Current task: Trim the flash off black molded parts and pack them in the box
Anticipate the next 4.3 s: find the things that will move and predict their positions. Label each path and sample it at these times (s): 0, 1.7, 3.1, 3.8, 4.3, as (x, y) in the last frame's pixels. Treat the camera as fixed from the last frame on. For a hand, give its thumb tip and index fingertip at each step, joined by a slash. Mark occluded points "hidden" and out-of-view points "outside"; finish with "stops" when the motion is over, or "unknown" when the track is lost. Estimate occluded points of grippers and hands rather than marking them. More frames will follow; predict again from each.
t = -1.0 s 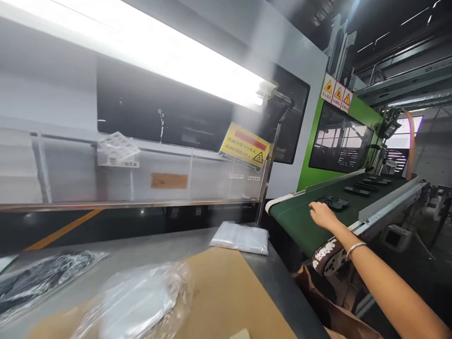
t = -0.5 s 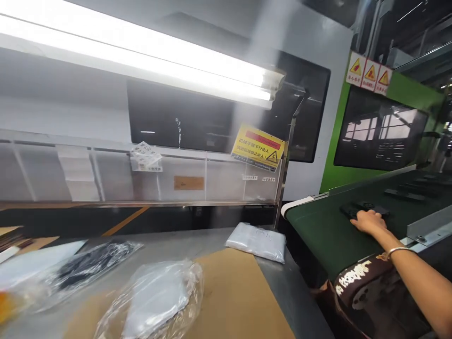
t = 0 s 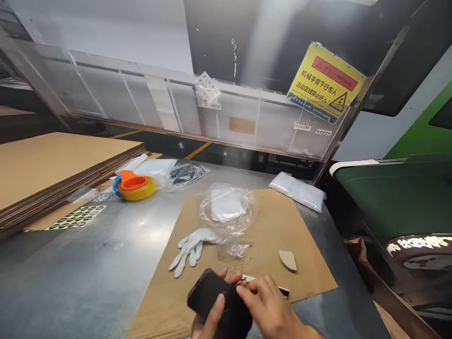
black molded plastic part: (220, 303) outside outside outside outside
beige wedge-shaped pad: (287, 260) hidden outside (258, 299) (272, 268)
left hand: (221, 293)/(224, 272) (189, 318)/(214, 303) (191, 324)/(215, 321) (170, 337)/(194, 326) outside/(196, 337)

